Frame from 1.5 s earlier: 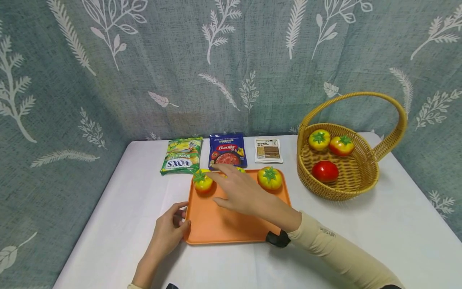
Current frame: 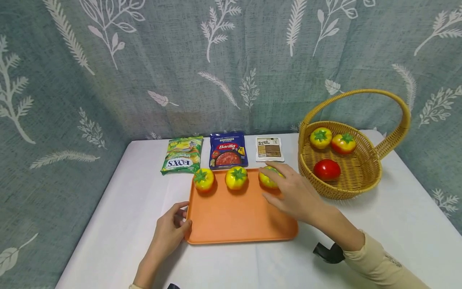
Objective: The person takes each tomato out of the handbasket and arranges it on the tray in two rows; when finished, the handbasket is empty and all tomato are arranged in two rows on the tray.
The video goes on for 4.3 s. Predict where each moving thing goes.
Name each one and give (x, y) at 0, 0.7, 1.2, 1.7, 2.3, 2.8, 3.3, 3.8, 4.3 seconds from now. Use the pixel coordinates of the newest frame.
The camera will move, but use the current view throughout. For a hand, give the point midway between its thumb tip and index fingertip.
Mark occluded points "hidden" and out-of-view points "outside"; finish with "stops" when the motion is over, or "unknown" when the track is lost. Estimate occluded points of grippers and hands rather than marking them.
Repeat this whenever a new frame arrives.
red tomato: (327, 169) (327, 169) (327, 169) (327, 169) (327, 169) (326, 167) (326, 168) (328, 163) (325, 159)
right hand: (255, 182) (279, 174) (296, 169) (309, 166) (318, 164) (316, 166) (315, 167) (318, 162) (315, 162)

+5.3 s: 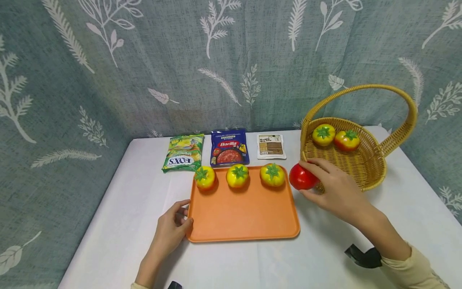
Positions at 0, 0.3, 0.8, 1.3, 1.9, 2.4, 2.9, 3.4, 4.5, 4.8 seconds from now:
red tomato: (304, 176) (297, 184) (283, 199) (276, 212) stops
right hand: (294, 179) (287, 187) (273, 201) (266, 215) (266, 214) (266, 212) (276, 201) (293, 185) (340, 146) (341, 143)

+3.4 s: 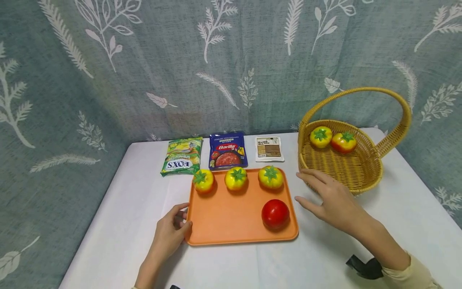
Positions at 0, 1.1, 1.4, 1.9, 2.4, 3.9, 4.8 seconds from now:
right hand: (291, 187) (336, 147) (338, 144) (339, 140) (336, 140) (331, 138) (328, 140)

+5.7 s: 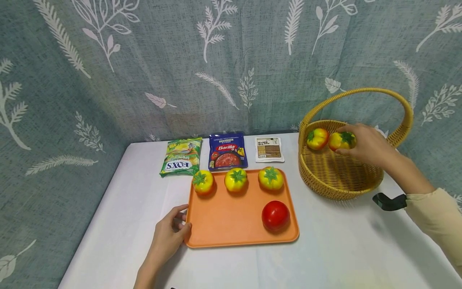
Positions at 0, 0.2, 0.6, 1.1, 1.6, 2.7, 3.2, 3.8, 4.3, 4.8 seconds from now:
yellow-red tomato with green stem: (342, 142) (342, 144) (336, 148) (328, 155) (318, 164) (278, 183) (259, 192) (240, 203) (234, 211) (233, 213)
right hand: (329, 142) (328, 144) (323, 148) (317, 156) (306, 167) (265, 186) (246, 195) (228, 205) (223, 214) (223, 215)

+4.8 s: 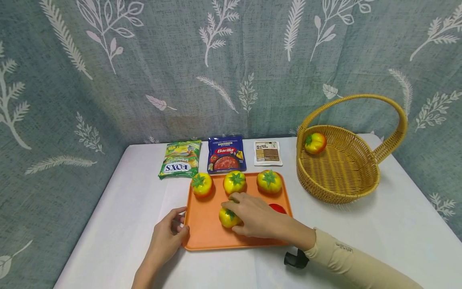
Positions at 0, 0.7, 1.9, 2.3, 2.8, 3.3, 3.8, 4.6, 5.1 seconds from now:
right hand: (221, 217) (227, 210) (284, 176) (297, 165) (306, 152) (307, 145) (304, 142) stops

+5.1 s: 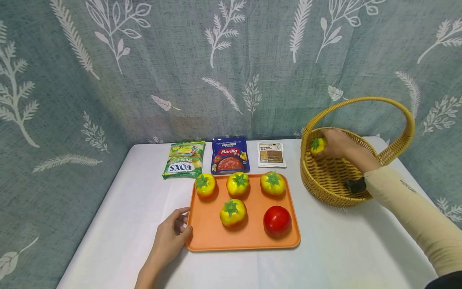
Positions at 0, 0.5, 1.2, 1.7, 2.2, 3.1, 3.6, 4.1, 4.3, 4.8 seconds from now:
yellow-red tomato with green stem: (319, 146) (324, 146) (330, 149) (329, 151) (328, 155) (293, 172) (271, 179) (253, 184) (247, 187) (228, 199)
right hand: (308, 146) (314, 146) (320, 148) (321, 152) (319, 156) (285, 173) (262, 180) (246, 184) (239, 187) (219, 198)

